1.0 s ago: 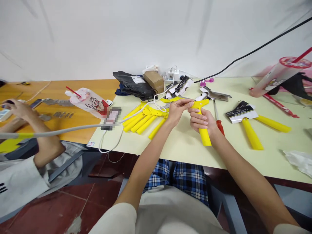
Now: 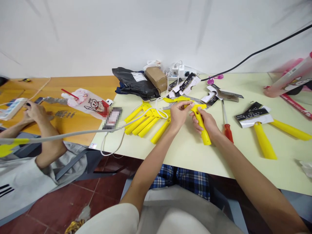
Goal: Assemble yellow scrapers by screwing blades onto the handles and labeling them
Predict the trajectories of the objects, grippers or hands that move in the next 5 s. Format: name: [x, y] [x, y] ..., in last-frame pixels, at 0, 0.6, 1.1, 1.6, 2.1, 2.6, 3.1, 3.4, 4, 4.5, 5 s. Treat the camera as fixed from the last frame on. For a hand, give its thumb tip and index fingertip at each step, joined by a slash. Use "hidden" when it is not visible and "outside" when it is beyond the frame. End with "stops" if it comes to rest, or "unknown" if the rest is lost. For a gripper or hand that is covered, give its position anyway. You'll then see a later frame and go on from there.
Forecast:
left hand: [194, 104]/[193, 102] [190, 100]/[190, 100] [199, 107]/[201, 106] [204, 110]/[206, 106] [205, 112]/[207, 110] [205, 110]/[201, 111] [192, 104]/[190, 106] [190, 103]/[188, 105] [192, 102]/[191, 104] [195, 104]/[194, 101] [196, 106]/[195, 105]

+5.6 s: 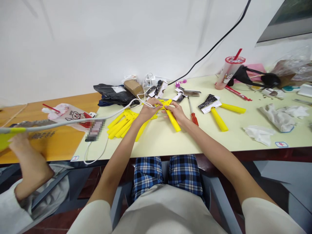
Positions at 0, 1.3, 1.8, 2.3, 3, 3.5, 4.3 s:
metal scraper blade: hidden hidden hidden hidden [152, 102] [158, 104] [157, 107]
left hand: [163, 107]/[162, 106] [164, 109]/[161, 108] [165, 108]/[161, 107] [161, 105]/[160, 103] [156, 97]/[153, 98] [161, 103]/[158, 103] [160, 103]/[157, 104]
right hand: [164, 107]/[167, 104] [164, 107]/[166, 105] [165, 107]/[167, 105] [165, 106]/[167, 104] [163, 107]/[166, 105] [161, 110]/[162, 108] [160, 112]/[161, 109]

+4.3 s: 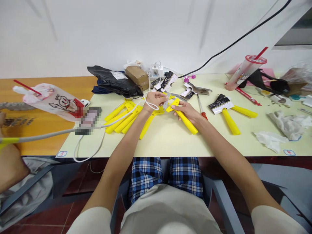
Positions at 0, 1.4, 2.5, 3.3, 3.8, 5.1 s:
metal scraper blade: [166, 101] [166, 100] [175, 99] [175, 100] [155, 103] hidden
left hand: [170, 98]/[166, 98] [170, 96]/[165, 97] [176, 99]/[171, 104] [174, 101]/[172, 102] [154, 105]/[153, 103] [172, 106]/[169, 107]
right hand: [170, 108]/[171, 105] [171, 106]/[172, 103] [172, 105]/[173, 102] [173, 102]/[175, 101] [177, 100]/[179, 100] [167, 113]/[166, 112]

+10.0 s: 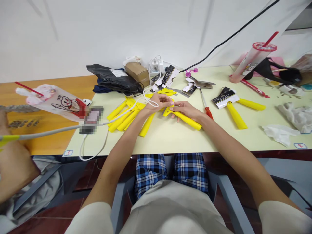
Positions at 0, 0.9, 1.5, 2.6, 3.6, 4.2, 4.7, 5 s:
left hand: [176, 105]/[172, 103] [176, 105]/[171, 103] [176, 104]/[171, 103] [175, 101]/[172, 100] [175, 101]/[170, 101] [172, 98]/[169, 98] [174, 102]/[170, 102] [174, 102]/[171, 103]

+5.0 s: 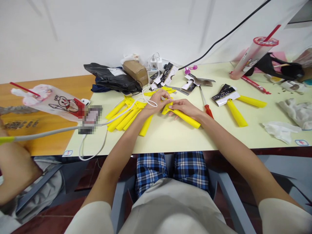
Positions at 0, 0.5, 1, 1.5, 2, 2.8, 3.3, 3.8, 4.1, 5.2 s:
yellow scraper handle: [181, 116] [182, 116] [182, 116] [181, 112] [187, 106] [187, 109] stops
crumpled white tissue: [281, 131] [281, 131] [281, 131] [281, 131] [281, 131] [281, 131] [281, 131] [226, 137] [193, 141] [192, 147]
left hand: [173, 100]/[169, 101] [173, 100]/[169, 101] [173, 100]/[169, 100] [170, 91]/[167, 91] [180, 86]/[176, 91] [183, 91]/[183, 95] [183, 92]/[184, 93] [182, 91]/[187, 94] [182, 90]/[187, 94] [178, 92]/[183, 93]
right hand: [168, 108]/[165, 107] [168, 108]/[165, 108] [168, 108]/[166, 107] [171, 101]/[172, 101] [181, 90]/[186, 93] [180, 98]/[186, 101] [279, 126]/[286, 120] unknown

